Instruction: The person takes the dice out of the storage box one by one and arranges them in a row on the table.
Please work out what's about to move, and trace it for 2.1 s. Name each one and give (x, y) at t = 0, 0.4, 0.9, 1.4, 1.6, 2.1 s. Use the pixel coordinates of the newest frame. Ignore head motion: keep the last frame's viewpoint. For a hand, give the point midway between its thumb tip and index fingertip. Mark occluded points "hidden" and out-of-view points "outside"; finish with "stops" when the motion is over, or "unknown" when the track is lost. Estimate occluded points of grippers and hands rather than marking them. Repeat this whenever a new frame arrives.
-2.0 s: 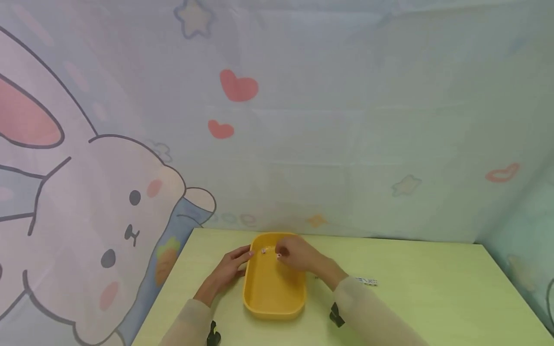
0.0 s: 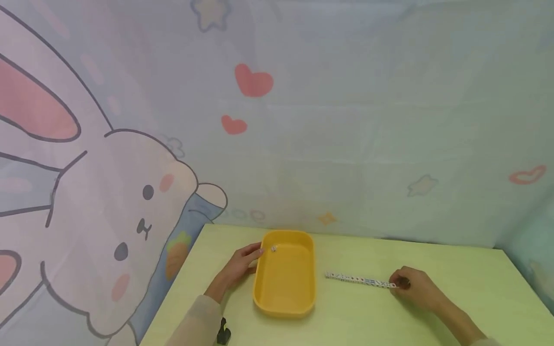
right hand: (381, 280) (380, 280) (375, 273) (336, 253) (317, 246) (282, 240)

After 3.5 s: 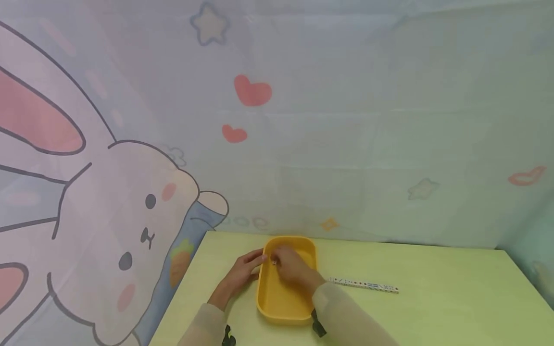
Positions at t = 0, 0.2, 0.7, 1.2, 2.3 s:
small white die: (275, 262) (275, 265) (288, 257) (328, 248) (404, 286)
right hand: (274, 257) (273, 259) (286, 253) (323, 243) (392, 280)

